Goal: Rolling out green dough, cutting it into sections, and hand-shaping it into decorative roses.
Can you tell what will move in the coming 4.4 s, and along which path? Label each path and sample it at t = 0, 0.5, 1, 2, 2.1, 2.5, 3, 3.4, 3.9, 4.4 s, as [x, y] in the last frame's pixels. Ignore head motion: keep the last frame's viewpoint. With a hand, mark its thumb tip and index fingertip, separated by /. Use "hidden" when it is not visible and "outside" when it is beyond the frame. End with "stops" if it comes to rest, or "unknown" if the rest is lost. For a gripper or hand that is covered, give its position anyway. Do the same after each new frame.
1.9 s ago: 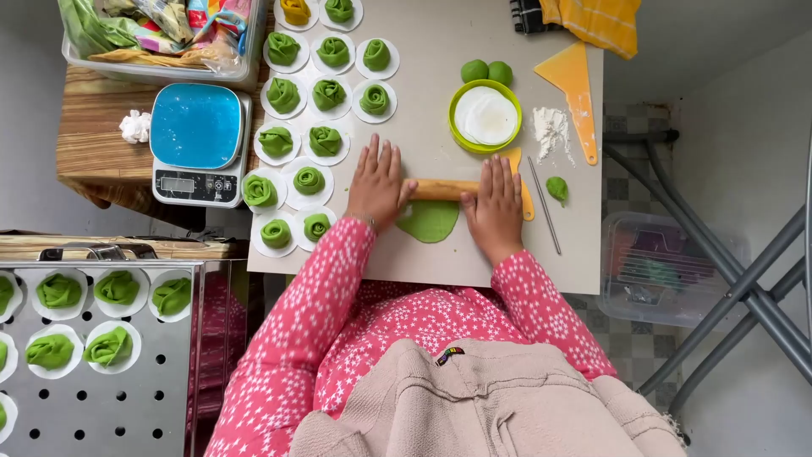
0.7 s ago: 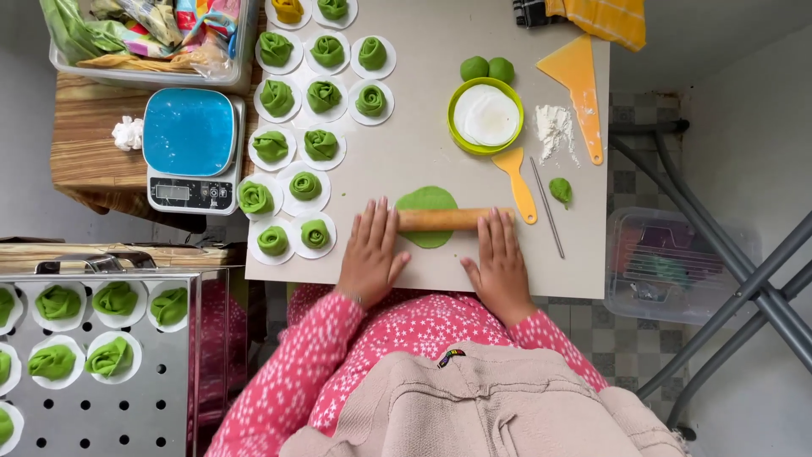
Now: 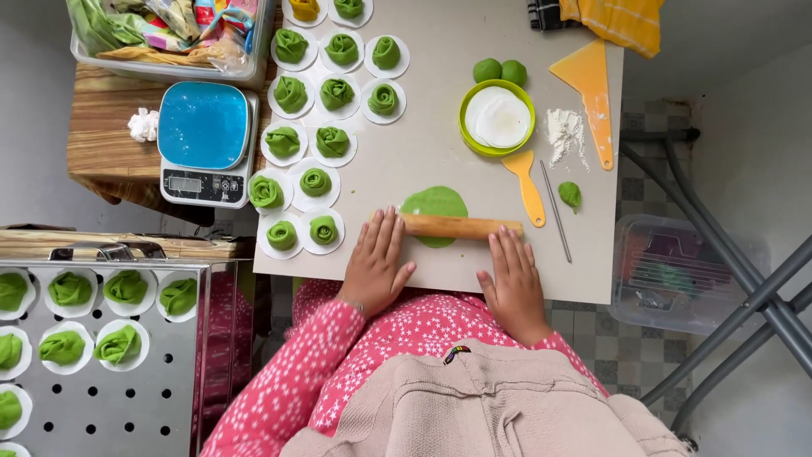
wooden rolling pin: [449, 227] [449, 209] [446, 238] [450, 222] [445, 231] [446, 225] [443, 235] [447, 205] [451, 211] [446, 226]
left hand: [415, 264]/[402, 220] [423, 194]/[406, 166] [414, 258]/[404, 219] [423, 223]/[401, 186] [422, 248]/[402, 206] [420, 234]/[401, 195] [420, 256]/[398, 212] [422, 187]/[403, 163] [422, 195]/[402, 170] [414, 230]/[396, 194]
right hand: [478, 273]/[490, 236] [477, 215]/[485, 187] [475, 271]/[486, 235] [472, 242]/[490, 207] [472, 263]/[489, 227] [472, 248]/[489, 212] [471, 271]/[488, 235] [479, 213]/[493, 183] [474, 221]/[496, 191] [469, 254]/[492, 220]

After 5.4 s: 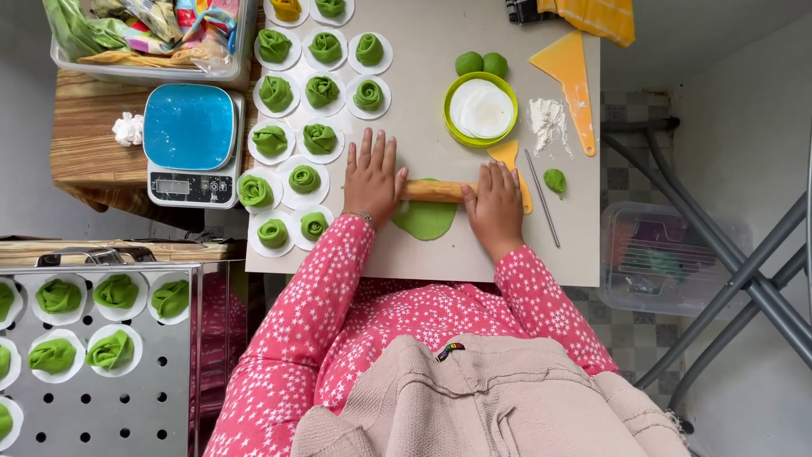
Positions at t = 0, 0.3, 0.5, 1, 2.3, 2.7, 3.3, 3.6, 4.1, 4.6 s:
wooden rolling pin: [435, 192] [434, 211] [435, 209] [436, 212] [439, 192] [439, 184] [436, 207] [440, 196] [439, 222] [438, 226]
left hand: [407, 169]/[393, 142] [405, 231]/[392, 200] [409, 236]/[394, 196] [403, 236]/[398, 198] [404, 207]/[397, 172] [412, 193]/[398, 159] [409, 250]/[397, 209] [411, 192]/[397, 170] [402, 247]/[399, 211] [413, 266]/[400, 218]
right hand: [463, 189]/[481, 168] [461, 235]/[480, 201] [460, 234]/[476, 199] [462, 237]/[477, 204] [465, 209]/[484, 179] [463, 195]/[486, 165] [468, 245]/[485, 209] [475, 186]/[485, 161] [471, 249]/[481, 218] [466, 268]/[480, 224]

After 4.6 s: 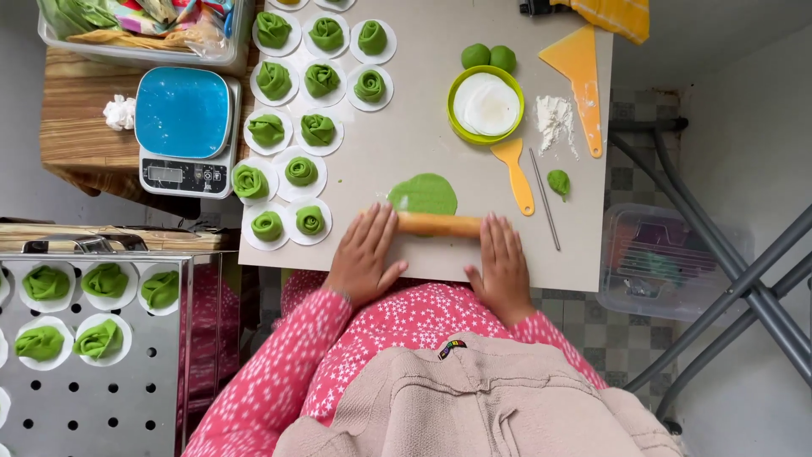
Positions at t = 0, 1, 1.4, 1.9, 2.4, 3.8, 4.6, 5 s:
wooden rolling pin: [436, 225] [437, 217] [479, 184] stops
left hand: [410, 265]/[398, 215] [396, 266]/[390, 225] [410, 213]/[385, 178] [380, 202]/[375, 173] [377, 199]/[375, 176] [373, 199]/[374, 178] [382, 206]/[385, 178] [383, 204]/[386, 178]
right hand: [464, 268]/[481, 224] [471, 251]/[489, 229] [497, 228]/[518, 216] [399, 226]/[406, 185] [400, 249]/[395, 210] [410, 226]/[417, 187] [402, 246]/[391, 213] [403, 235]/[401, 198]

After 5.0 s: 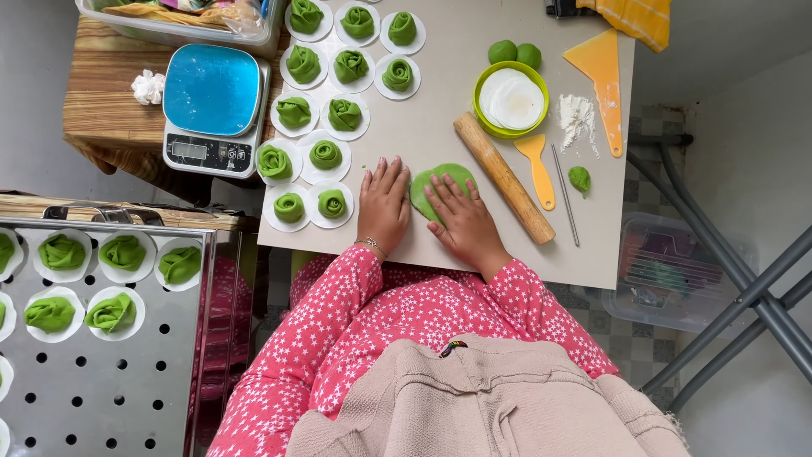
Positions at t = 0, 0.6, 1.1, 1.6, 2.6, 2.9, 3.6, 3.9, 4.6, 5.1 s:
right hand: [426, 225]/[424, 189] [428, 220]/[435, 180] [421, 235]/[415, 203] [430, 230]/[433, 207] [449, 207]/[460, 187] [425, 245]/[415, 210] [443, 238]/[454, 192] [413, 228]/[429, 178] [408, 251]/[408, 203] [413, 249]/[416, 200]

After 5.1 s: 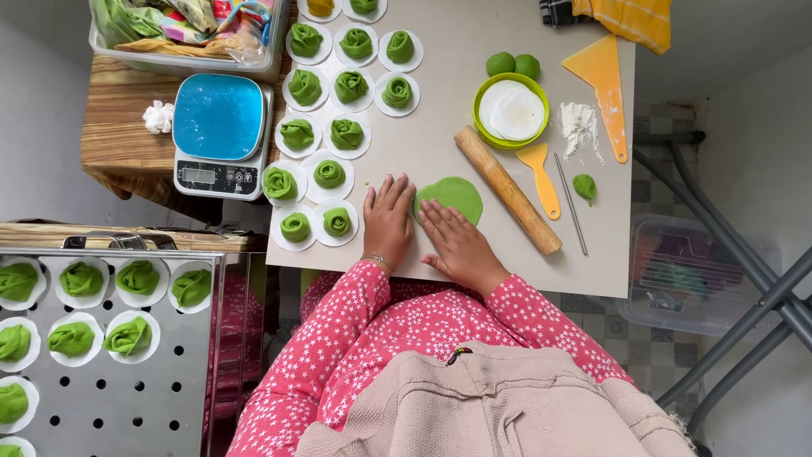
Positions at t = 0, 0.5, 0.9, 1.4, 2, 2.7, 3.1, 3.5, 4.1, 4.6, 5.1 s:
left hand: [406, 208]/[414, 188] [415, 208]/[415, 185] [409, 209]/[415, 186] [411, 209]/[414, 185] [406, 209]/[413, 187] [437, 232]/[435, 195] [437, 230]/[434, 193] [433, 227]/[433, 192] [409, 206]/[400, 183] [415, 208]/[405, 183] [434, 216]/[428, 217]
right hand: [418, 265]/[418, 215] [429, 254]/[432, 208] [417, 258]/[422, 209] [444, 234]/[461, 193] [410, 253]/[417, 206] [449, 265]/[455, 218] [450, 252]/[460, 209] [446, 211]/[450, 183] [419, 208]/[412, 196] [415, 201]/[420, 199] [440, 203]/[429, 189]

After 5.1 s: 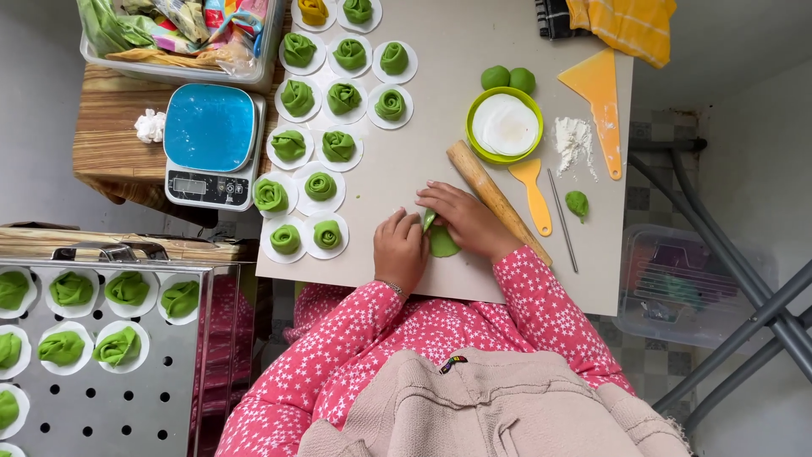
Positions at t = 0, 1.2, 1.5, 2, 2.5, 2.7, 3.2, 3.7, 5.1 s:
flat green dough sheet: [441, 228] [451, 248] [436, 237] [434, 228] stops
left hand: [427, 231]/[420, 231] [443, 227]/[446, 221] [424, 216]/[424, 211] [425, 198]/[424, 194] [424, 197]/[421, 194] [424, 202]/[417, 195] [415, 220]/[415, 196] [399, 226]/[403, 200] [435, 247]/[399, 204]
right hand: [432, 220]/[421, 205] [465, 227]/[456, 225] [448, 212]/[443, 211] [444, 202]/[443, 194] [444, 202]/[447, 190] [448, 202]/[453, 189] [445, 208]/[457, 203] [460, 209]/[466, 203] [491, 223]/[508, 205]

